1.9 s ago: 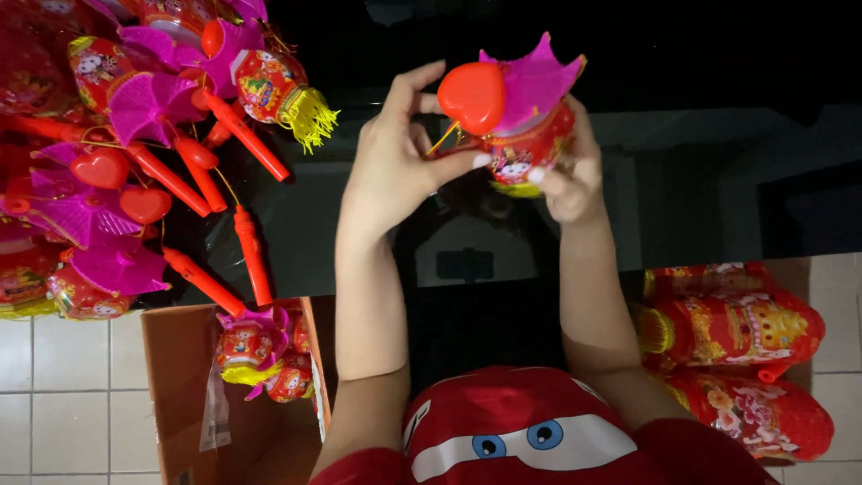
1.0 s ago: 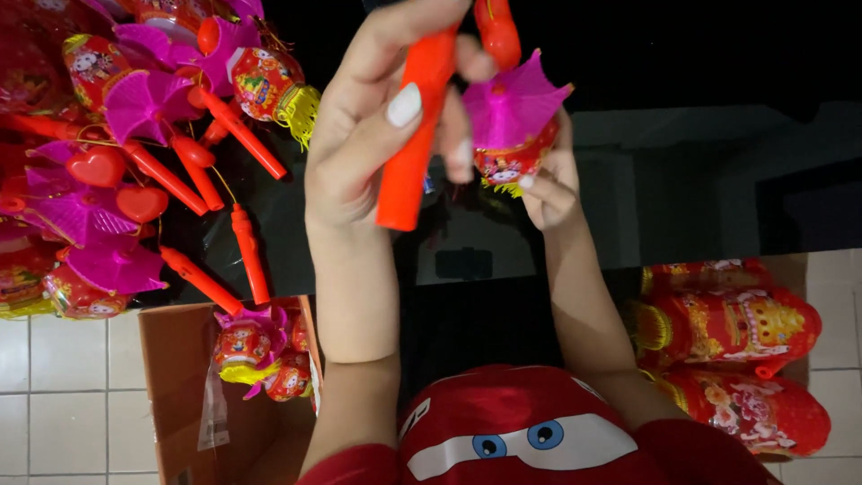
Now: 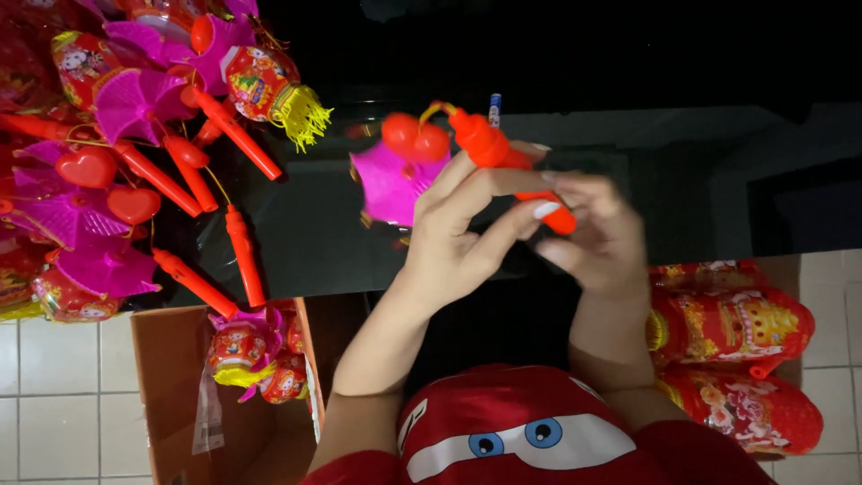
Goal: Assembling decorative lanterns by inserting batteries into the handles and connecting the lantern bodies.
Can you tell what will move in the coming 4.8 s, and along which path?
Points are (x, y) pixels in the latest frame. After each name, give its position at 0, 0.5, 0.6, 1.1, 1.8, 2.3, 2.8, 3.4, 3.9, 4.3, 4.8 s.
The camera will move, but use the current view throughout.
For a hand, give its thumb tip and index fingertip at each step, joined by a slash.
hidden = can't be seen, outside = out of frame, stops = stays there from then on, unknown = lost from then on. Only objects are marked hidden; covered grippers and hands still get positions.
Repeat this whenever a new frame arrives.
red lantern with pink roof and yellow tassel: (397, 186) (431, 198) (431, 188) (381, 191) (396, 172) (414, 111) (404, 105) (395, 100) (380, 88) stops
red tubular lantern handle: (515, 171) (435, 187) (420, 191) (338, 185) (483, 172) (469, 167) (468, 174) (472, 165) (476, 168) (475, 160) (478, 159)
blue and white battery: hidden hidden hidden (427, 164) hidden hidden hidden hidden hidden hidden (536, 195)
left hand: (540, 203)/(545, 187) (412, 179)/(357, 127) (389, 177)/(376, 133) (286, 165)/(276, 138) (465, 159)/(456, 124) (452, 153)/(462, 117) (445, 164)/(448, 134) (444, 159)/(442, 130) (452, 162)/(451, 135) (446, 153)/(445, 125) (447, 151)/(445, 123)
right hand: (541, 247)/(554, 185) (460, 221)/(450, 198) (442, 227)/(432, 207) (423, 177)/(413, 147) (529, 170)/(503, 171) (491, 202)/(486, 200) (499, 198)/(502, 220) (510, 190)/(508, 197) (525, 186)/(508, 212) (518, 187)/(511, 186) (507, 187)/(519, 170)

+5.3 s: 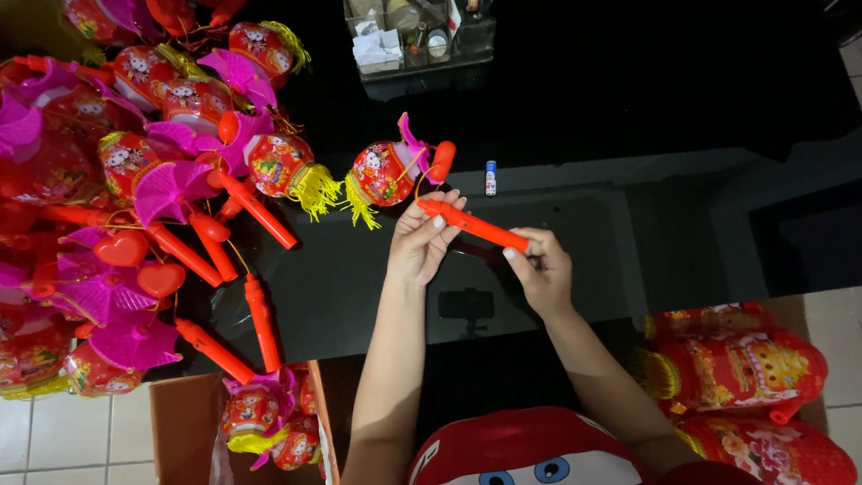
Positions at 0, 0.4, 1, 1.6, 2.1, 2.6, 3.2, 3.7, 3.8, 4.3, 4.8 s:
blue and white battery: hidden hidden hidden (531, 268) (530, 269) (529, 271) (532, 227) (534, 188) (526, 181) (501, 193) hidden
left hand: (445, 220)/(442, 194) (448, 221)/(446, 195) (450, 223)/(450, 196) (453, 220)/(451, 193) (449, 215)/(445, 192) (429, 205)/(428, 190) (467, 214)/(473, 201) (468, 215)/(469, 210) (472, 218)/(472, 215) (477, 223)/(478, 225) (470, 221)/(472, 226)
right hand: (507, 247)/(513, 237) (510, 251)/(509, 245) (516, 251)/(510, 246) (499, 251)/(502, 236) (499, 257)/(496, 246) (501, 251)/(510, 237) (513, 231)/(501, 224) (541, 178)/(541, 153) (537, 172)/(536, 150) (508, 183)/(509, 165) (489, 167)/(494, 152)

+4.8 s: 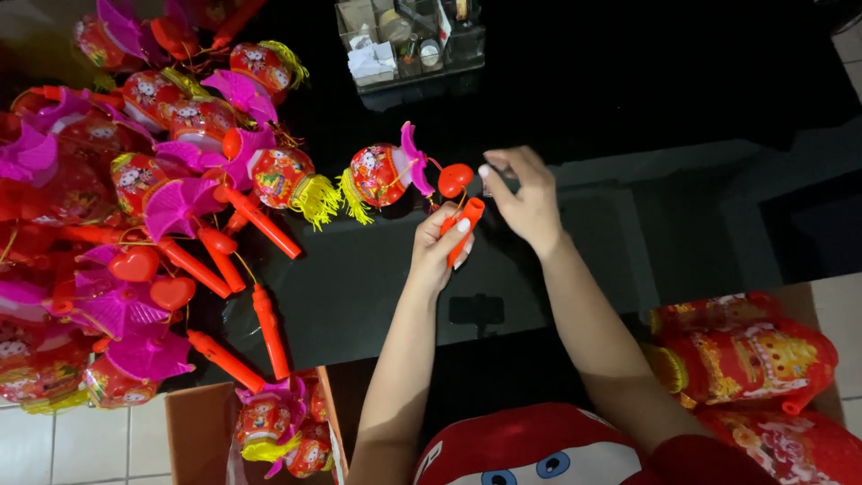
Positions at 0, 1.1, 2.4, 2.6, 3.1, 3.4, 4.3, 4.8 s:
red tubular lantern handle: (465, 230) (468, 224) (492, 192) (479, 193) (473, 181) stops
blue and white battery: hidden (490, 182) (479, 155) (458, 172) hidden hidden hidden hidden
left hand: (466, 221)/(469, 226) (475, 215)/(474, 218) (434, 157)/(437, 151) (431, 159)/(435, 151) (452, 165)/(447, 151) (455, 168)/(450, 151) (456, 174)/(452, 150) (455, 176)/(451, 153)
right hand: (483, 168)/(486, 154) (489, 186)/(501, 162) (486, 184)/(484, 160) (472, 195)/(469, 168) (475, 187)/(474, 171) (481, 193)/(478, 170) (477, 195)/(477, 180) (475, 199)/(474, 180)

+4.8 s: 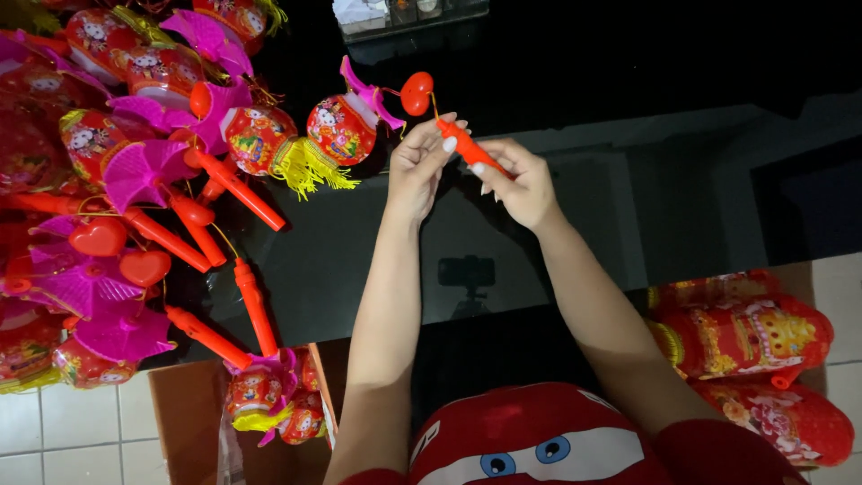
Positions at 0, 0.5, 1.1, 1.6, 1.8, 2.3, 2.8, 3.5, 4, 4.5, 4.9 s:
red lantern with pink roof and yellow tassel: (342, 129) (342, 129) (342, 129) (342, 129) (342, 129) (342, 129) (342, 129) (342, 129) (439, 168) (476, 162) (444, 132)
red tubular lantern handle: (474, 154) (473, 164) (485, 172) (480, 174) (479, 159) (484, 176) (488, 179) (495, 176) (535, 230) (584, 128) (515, 152)
left hand: (455, 142)/(451, 115) (458, 148)/(453, 126) (465, 150)/(459, 130) (459, 146)/(454, 127) (463, 144)/(453, 125) (470, 159)/(463, 133) (468, 160)/(461, 134) (468, 157)/(463, 139) (399, 168)/(381, 102) (467, 192)/(468, 136) (417, 152)/(431, 119)
right hand: (477, 168)/(475, 146) (481, 163)/(466, 160) (481, 174)/(475, 154) (482, 162)/(466, 168) (467, 168)/(473, 142) (493, 160)/(473, 171) (494, 166)/(475, 172) (504, 161)/(472, 185) (537, 234)/(511, 243) (611, 117)/(564, 105) (523, 143)/(494, 139)

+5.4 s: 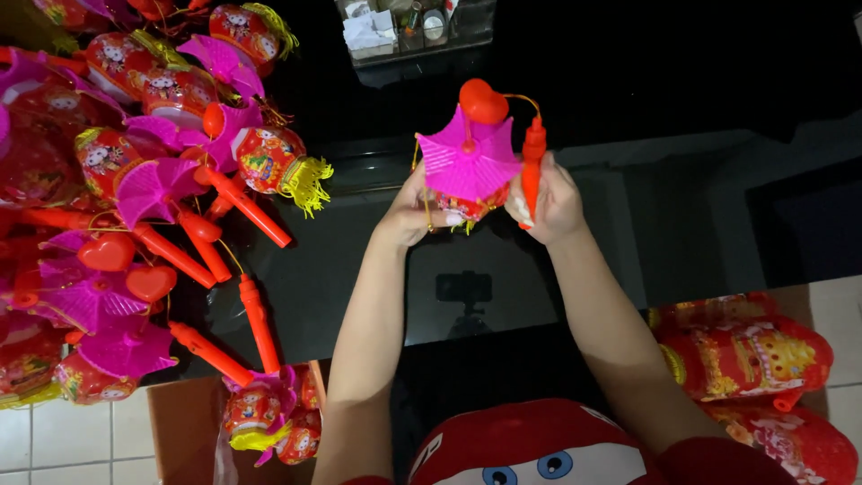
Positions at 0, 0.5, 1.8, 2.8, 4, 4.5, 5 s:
red lantern with pink roof and yellow tassel: (469, 175) (458, 174) (450, 171) stops
red tubular lantern handle: (532, 172) (520, 174) (511, 184) stops
left hand: (458, 221)/(452, 150) (448, 211)/(449, 148) (436, 207)/(441, 149) stops
right hand: (547, 158)/(522, 180) (531, 159)/(502, 167) (514, 175)/(497, 185) (513, 179)/(497, 186) (517, 172)/(494, 186) (515, 176)/(493, 179) (515, 172)/(493, 179)

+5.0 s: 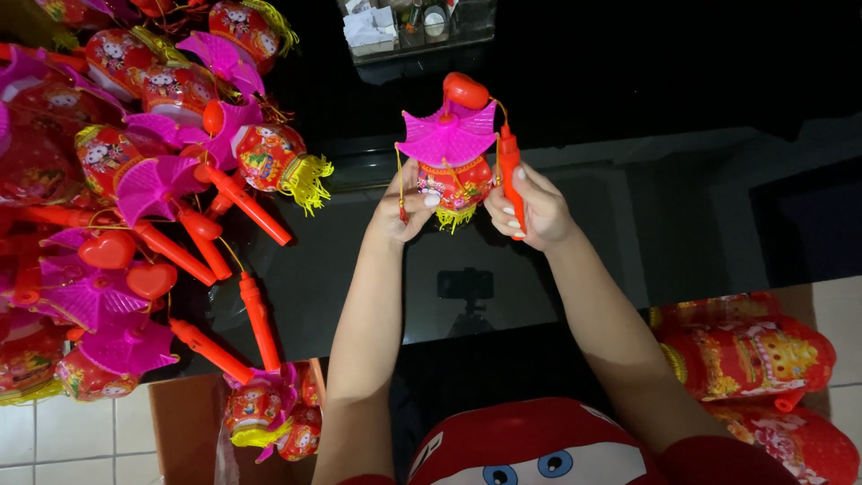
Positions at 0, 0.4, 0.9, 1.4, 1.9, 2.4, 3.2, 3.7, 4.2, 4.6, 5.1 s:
left hand: (438, 201)/(439, 142) (437, 201)/(439, 142) (441, 203)/(441, 140) (441, 203)/(439, 140) (439, 204)/(442, 143) (438, 201)/(440, 142) (442, 204)/(443, 140) (441, 203)/(442, 139) (443, 204)/(444, 139) (440, 202)/(440, 140) (443, 175)/(453, 141)

